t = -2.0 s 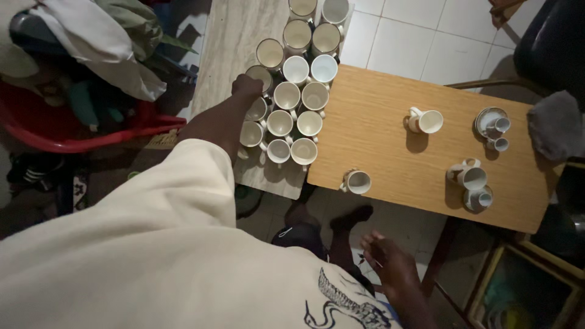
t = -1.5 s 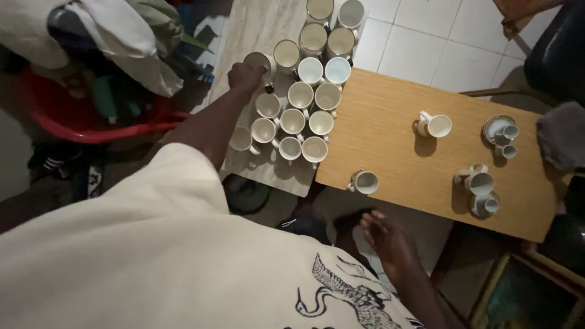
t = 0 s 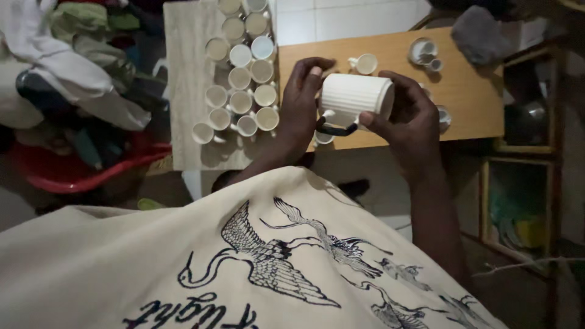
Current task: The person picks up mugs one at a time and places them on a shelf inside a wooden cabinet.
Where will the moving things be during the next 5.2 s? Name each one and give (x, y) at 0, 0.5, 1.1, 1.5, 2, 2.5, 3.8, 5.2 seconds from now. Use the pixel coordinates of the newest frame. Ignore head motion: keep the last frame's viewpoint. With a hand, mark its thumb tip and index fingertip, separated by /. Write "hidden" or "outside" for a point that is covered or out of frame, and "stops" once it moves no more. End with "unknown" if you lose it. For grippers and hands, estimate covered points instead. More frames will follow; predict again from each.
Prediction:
white ribbed mug with black handle: (356, 101) (420, 115) (459, 117) (478, 144) (566, 160) outside hidden outside
left hand: (315, 69)/(329, 65) (398, 80)/(411, 93) (432, 84)/(442, 111) (453, 139)/(463, 123) (533, 125)/(535, 144) outside outside outside
right hand: (363, 119)/(379, 76) (442, 87)/(455, 73) (504, 112)/(520, 98) (516, 150)/(515, 130) outside outside outside unknown

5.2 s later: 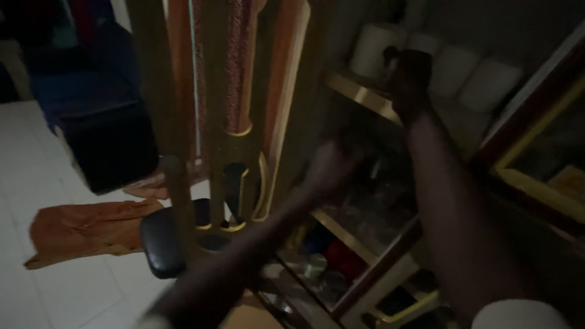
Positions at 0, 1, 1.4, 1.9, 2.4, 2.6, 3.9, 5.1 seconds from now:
left hand: (363, 158)/(351, 137) outside outside outside outside outside outside outside
right hand: (400, 61)/(393, 72) (380, 314)/outside outside outside outside outside outside outside

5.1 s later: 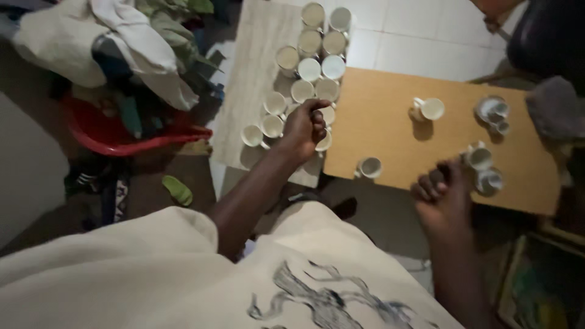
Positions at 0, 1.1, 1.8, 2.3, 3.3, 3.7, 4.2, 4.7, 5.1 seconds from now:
white ribbed mug with black handle: (287, 60) (295, 69) (281, 68) (356, 112) (467, 134) (471, 138) (483, 145) (493, 162) (507, 192)
left hand: (318, 101)/(326, 104) (305, 91)/(300, 89) (289, 82)/(282, 85) (342, 110)/(346, 116) (424, 109)/(415, 139) (427, 110)/(418, 140) (429, 115)/(420, 139) (440, 133)/(426, 155) (455, 162)/(452, 173)
right hand: (451, 157)/(446, 172) (444, 186)/(436, 187) (437, 176)/(429, 176) (428, 156)/(419, 156) outside (458, 188)/(503, 152) (463, 187)/(489, 160) (453, 191)/(525, 146) (509, 191)/(527, 170)

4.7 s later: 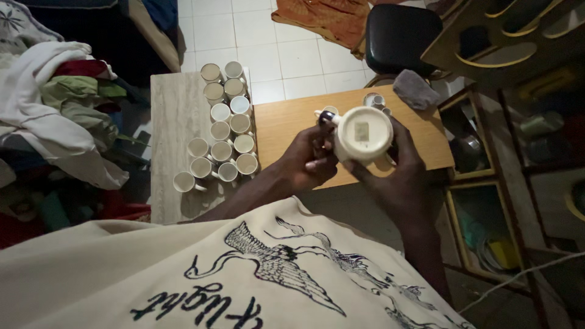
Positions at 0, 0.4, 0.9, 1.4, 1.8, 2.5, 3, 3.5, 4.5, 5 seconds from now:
white ribbed mug with black handle: (364, 135) (382, 155) (390, 152) (419, 164) (466, 174) outside outside outside outside outside
left hand: (331, 125)/(325, 145) (351, 144)/(352, 153) (358, 116)/(383, 125) (384, 113)/(411, 133) (438, 147)/(441, 139) (536, 111)/(533, 69) outside outside outside outside
right hand: (344, 167)/(378, 117) (378, 153)/(392, 134) (434, 142)/(397, 135) (462, 159)/(416, 147) (468, 186)/(473, 164) (571, 115)/outside outside outside outside outside

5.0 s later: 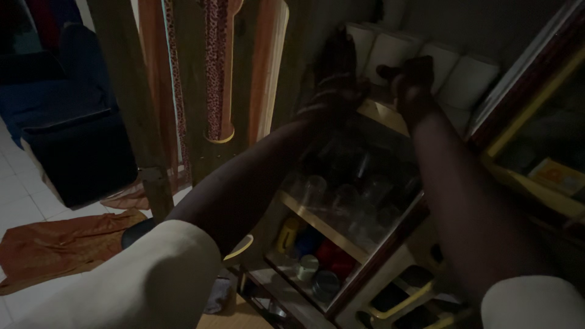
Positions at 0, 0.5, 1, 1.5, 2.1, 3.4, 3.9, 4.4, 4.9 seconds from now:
left hand: (370, 93)/(356, 87) (365, 81)/(342, 48) (364, 83)/(346, 50) (367, 79)/(346, 41) (368, 84)/(346, 45) (367, 87)/(347, 44) (365, 101)/(352, 67) (308, 192)/(301, 172) outside
right hand: (393, 97)/(390, 71) (392, 92)/(399, 81) (388, 74)/(391, 77) (395, 98)/(393, 70) (380, 84)/(393, 80) (395, 97)/(402, 88) (378, 78)/(385, 85) (358, 121)/(364, 111) (296, 324)/(302, 320)

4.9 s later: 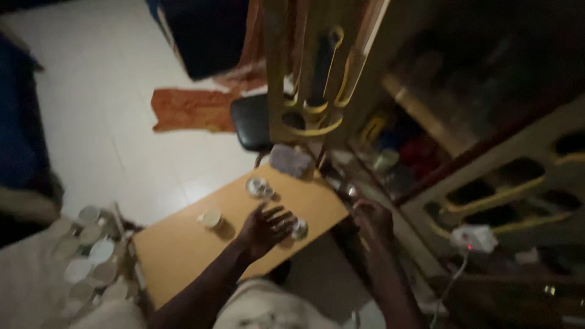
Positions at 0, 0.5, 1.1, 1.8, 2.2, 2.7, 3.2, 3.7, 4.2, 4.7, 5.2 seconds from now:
white ribbed mug with black handle: (68, 248) (68, 248) (68, 248) (68, 248) (68, 248) (68, 248) (68, 248) (68, 248) (76, 235) (37, 258) outside
left hand: (264, 203)/(284, 208) (231, 238)/(254, 237) (196, 265)/(216, 261) (143, 290)/(168, 282) (114, 306)/(141, 294) (115, 306)/(139, 292) (127, 266)/(137, 263) (131, 239)/(125, 235) (140, 232)/(138, 239) (111, 242)/(113, 255) (98, 273)/(94, 275)
right hand: (355, 206)/(360, 206) (332, 252)/(330, 255) (315, 256)/(311, 258) (262, 263)/(258, 266) (230, 269)/(227, 272) (217, 264)/(212, 269) (234, 263)/(230, 267) (246, 261)/(244, 268) (266, 259)/(263, 265) (248, 261)/(243, 265) (199, 263)/(197, 269)

